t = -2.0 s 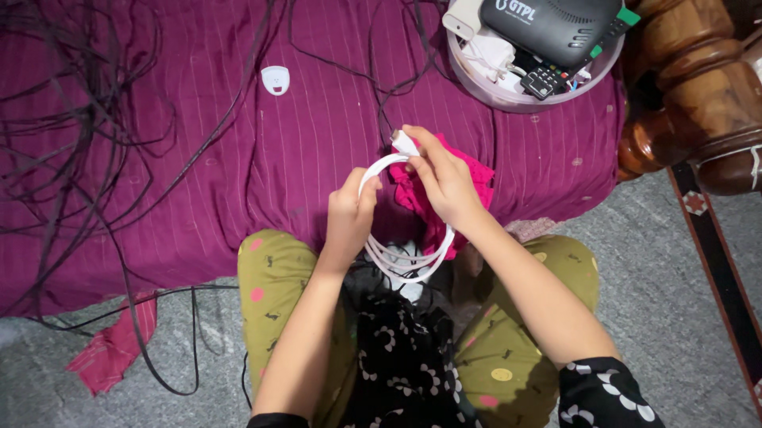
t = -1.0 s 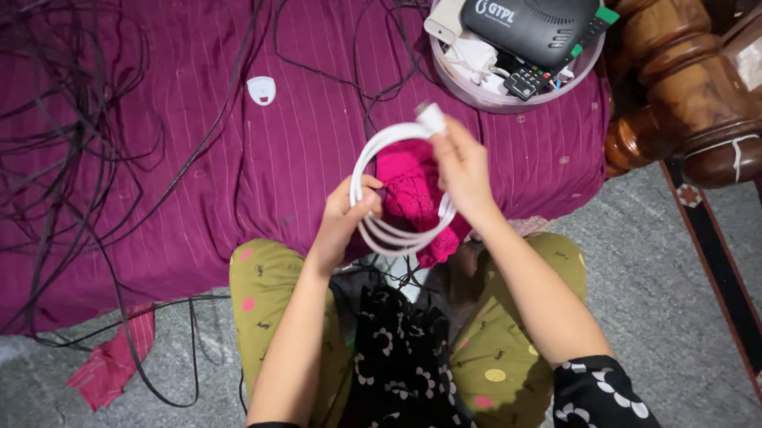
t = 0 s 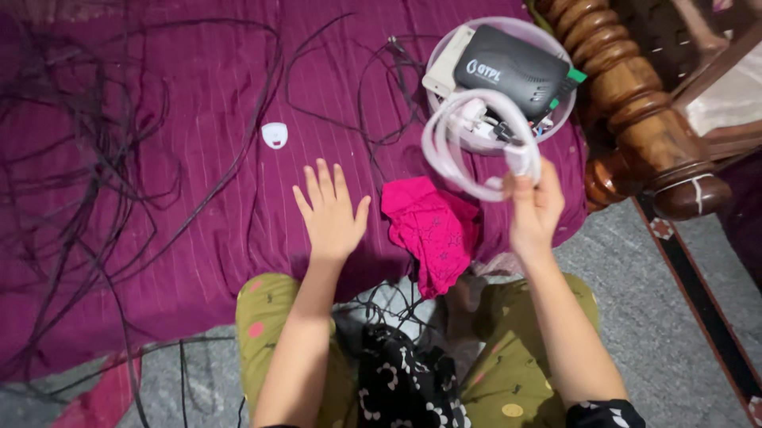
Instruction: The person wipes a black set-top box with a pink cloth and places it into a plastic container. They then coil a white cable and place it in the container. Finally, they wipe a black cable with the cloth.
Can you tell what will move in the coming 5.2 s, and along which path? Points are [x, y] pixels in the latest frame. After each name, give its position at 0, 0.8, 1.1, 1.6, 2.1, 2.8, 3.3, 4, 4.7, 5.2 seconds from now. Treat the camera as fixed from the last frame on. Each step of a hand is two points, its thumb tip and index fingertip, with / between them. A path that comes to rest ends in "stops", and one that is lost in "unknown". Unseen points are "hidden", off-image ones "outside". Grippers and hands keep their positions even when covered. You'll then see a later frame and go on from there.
coiled white cable: [480, 144] [533, 32] [518, 46] stops
bright pink cloth: [431, 229] [431, 229] [431, 229] [429, 210] [576, 185] [527, 176] [362, 174] [352, 154] [364, 179] [348, 184]
black USB cable: [363, 131] [363, 131] [363, 131] [363, 131] [375, 188] [327, 174] [342, 115] [323, 93] [309, 113] [317, 93]
left hand: [365, 193]/[331, 161] [378, 203]/[348, 171] [377, 200]/[347, 168] [373, 201]/[354, 169] [419, 247]/[414, 222] [261, 207]/[248, 191] [368, 214]/[339, 205] [371, 217]/[344, 201] [369, 221]/[330, 230] [323, 180]/[333, 187]
right hand: [521, 171]/[514, 160] [506, 50]/[525, 28] [532, 87]/[550, 60] [432, 241]/[437, 213] [601, 176]/[609, 164] [506, 170]/[515, 155] [404, 155]/[398, 146] [405, 114]/[412, 127] [269, 235]/[295, 228] [384, 155]/[385, 140]

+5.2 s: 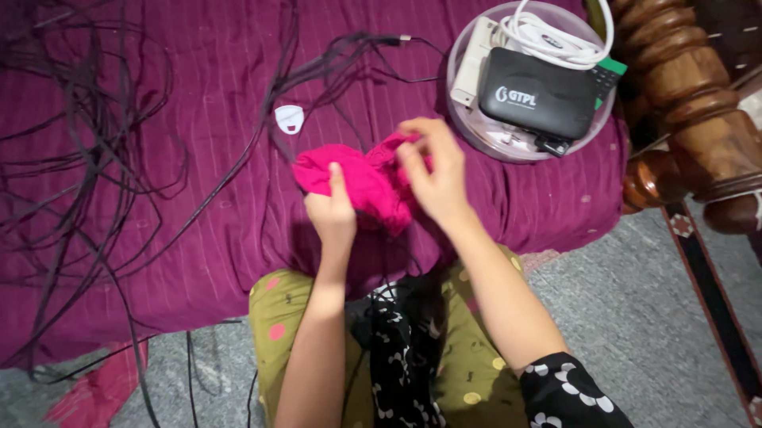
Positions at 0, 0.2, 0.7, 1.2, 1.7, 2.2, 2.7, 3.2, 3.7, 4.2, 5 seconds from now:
bright pink cloth: [362, 182] [333, 186] [248, 203] [222, 225] [244, 200] [249, 210] [287, 204] stops
black USB cable: [333, 83] [330, 99] [337, 114] [348, 137] [350, 153] [348, 152] [336, 170] [301, 156] [314, 150] [324, 189] [354, 113]
round plastic container of electronics: [531, 82] [531, 82] [531, 82] [531, 82] [531, 82] [531, 82] [531, 82] [531, 82] [492, 73] [471, 28] [448, 26]
left hand: [332, 167]/[343, 174] [260, 175]/[260, 163] [159, 238]/[149, 226] [173, 219]/[182, 231] [303, 181]/[252, 164] [292, 185]/[282, 152] [318, 182]/[328, 192] [200, 203]/[207, 196] [200, 207]/[209, 214] [125, 328]/[149, 333] [288, 202]/[299, 204]
right hand: [402, 148]/[404, 131] [456, 150]/[457, 152] [452, 106]/[457, 111] [423, 88]/[423, 69] [410, 84]/[409, 86] [320, 194]/[318, 193] [290, 299]/[284, 288] [459, 165]/[473, 170] [487, 148]/[548, 124] [456, 91]/[515, 81] [480, 95]/[505, 52]

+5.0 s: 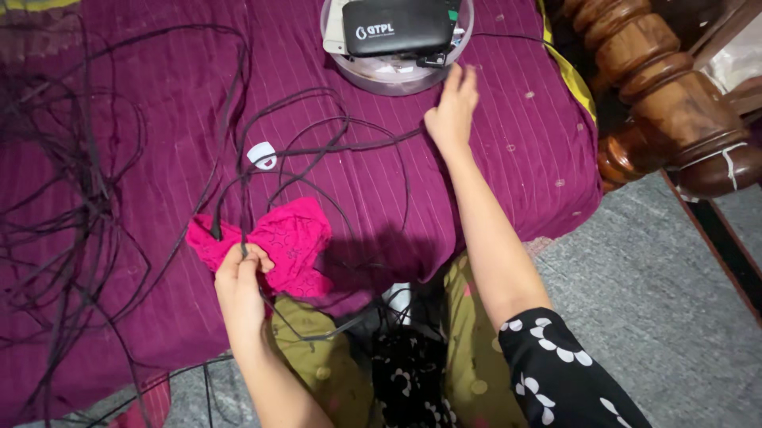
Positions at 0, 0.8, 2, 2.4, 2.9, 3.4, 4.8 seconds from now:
bright pink cloth: [274, 244] [274, 244] [274, 244] [193, 255] [158, 260] [168, 273] [168, 273]
black USB cable: [310, 152] [351, 237] [437, 188] [413, 218] [321, 221] [338, 178] [312, 212]
left hand: [251, 255]/[262, 255] [251, 249]/[263, 249] [303, 259]/[247, 223] [179, 262]/[157, 263] [171, 269]/[136, 261] [209, 260]/[192, 252] [280, 245]/[281, 248]
right hand: [441, 109]/[457, 64] [491, 169]/[474, 169] [514, 126]/[515, 120] [449, 202]/[441, 208] [318, 263]/[323, 234] [363, 166]/[361, 165] [407, 223]/[397, 198]

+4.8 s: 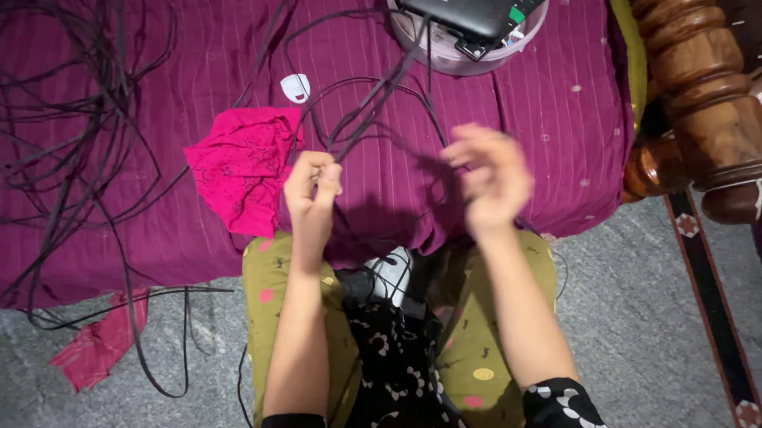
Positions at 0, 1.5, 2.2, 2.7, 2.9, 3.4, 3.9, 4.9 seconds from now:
bright pink cloth: [243, 164] [242, 167] [379, 211] [437, 190] [467, 152] [566, 120] [340, 225] [586, 112]
black USB cable: [381, 137] [419, 156] [418, 168] [346, 177] [364, 166] [322, 152] [423, 184] [341, 180]
left hand: [337, 165]/[336, 169] [211, 175]/[205, 176] [371, 207]/[363, 157] [245, 168]/[241, 163] [243, 171]/[238, 166] [232, 173]/[241, 165] [329, 224]/[331, 218] [122, 249]/[117, 242]
right hand: [478, 165]/[469, 140] [394, 169]/[385, 151] [366, 204]/[358, 186] [429, 174]/[436, 147] [464, 154]/[475, 128] [554, 132]/[622, 125] [354, 247]/[331, 203] [583, 127]/[603, 115]

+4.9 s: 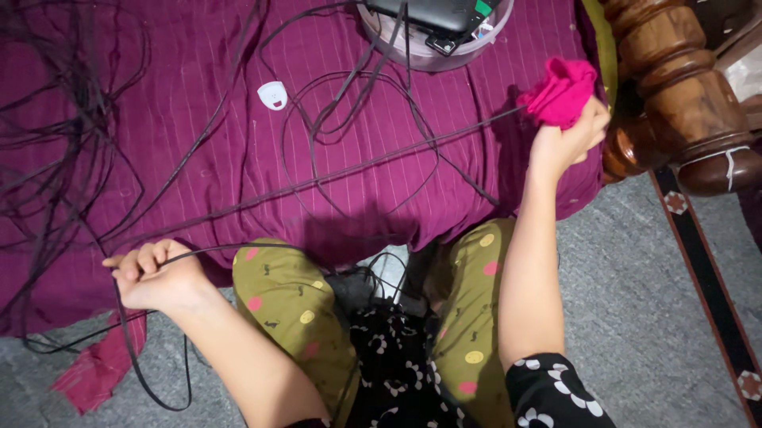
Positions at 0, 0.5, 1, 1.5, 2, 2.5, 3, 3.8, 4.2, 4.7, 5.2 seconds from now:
bright pink cloth: [560, 93] [549, 99] [338, 193] [452, 110] [570, 101] [406, 151] [344, 199] [384, 188] [424, 161] [520, 128] [405, 150]
black USB cable: [321, 182] [300, 169] [303, 205] [303, 164] [286, 209] [326, 185] [290, 200] [278, 198] [306, 184] [350, 205] [375, 181]
left hand: [111, 268]/[105, 262] [174, 203]/[186, 202] [305, 205]/[310, 208] [173, 222]/[191, 227] [68, 277]/[71, 279] [280, 193]/[282, 185] [347, 247]/[346, 219] [116, 233]/[173, 210] [119, 240]/[167, 220] [95, 266]/[89, 267] [368, 187]/[373, 160]
right hand: [560, 109]/[579, 95] [514, 127]/[551, 113] [347, 217]/[336, 189] [439, 115]/[463, 91] [561, 107]/[585, 88] [379, 184]/[384, 144] [341, 265]/[314, 212] [395, 212]/[383, 193] [441, 174]/[444, 143] [533, 124]/[549, 105] [388, 174]/[391, 154]

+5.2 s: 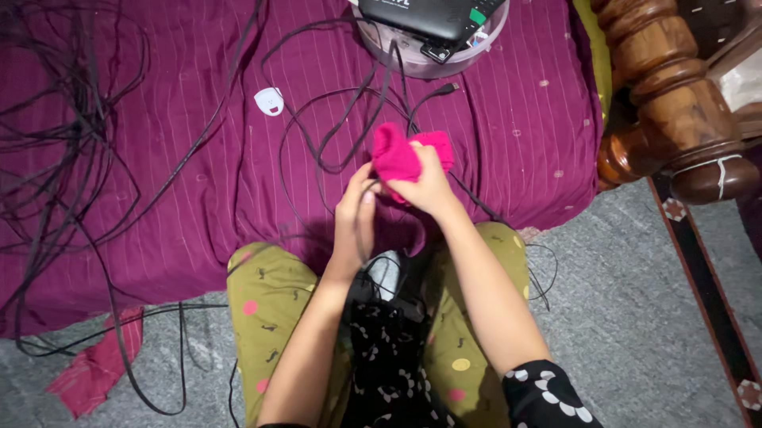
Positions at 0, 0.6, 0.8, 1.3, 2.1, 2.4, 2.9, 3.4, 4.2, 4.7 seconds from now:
bright pink cloth: [405, 155] [400, 164] [420, 153] [497, 122] [405, 183] [404, 182] [399, 178] [422, 148] [438, 138] [414, 151]
black USB cable: [375, 184] [318, 172] [307, 167] [284, 151] [356, 185] [361, 191] [362, 188] [378, 190] [363, 168] [352, 178]
left hand: [368, 190]/[374, 164] [271, 174]/[269, 165] [203, 176]/[200, 172] [232, 189]/[223, 180] [354, 190]/[349, 182] [366, 194]/[360, 194] [359, 195]/[351, 197] [367, 207]/[361, 210] [336, 175]/[338, 173] [345, 182]/[341, 186]
right hand: [388, 178]/[391, 158] [383, 196]/[378, 159] [417, 177]/[416, 150] [505, 120]/[502, 102] [387, 189]/[381, 176] [374, 195]/[378, 179] [381, 184]/[392, 164] [419, 146]/[433, 122] [457, 134]/[453, 112] [383, 183]/[383, 160]

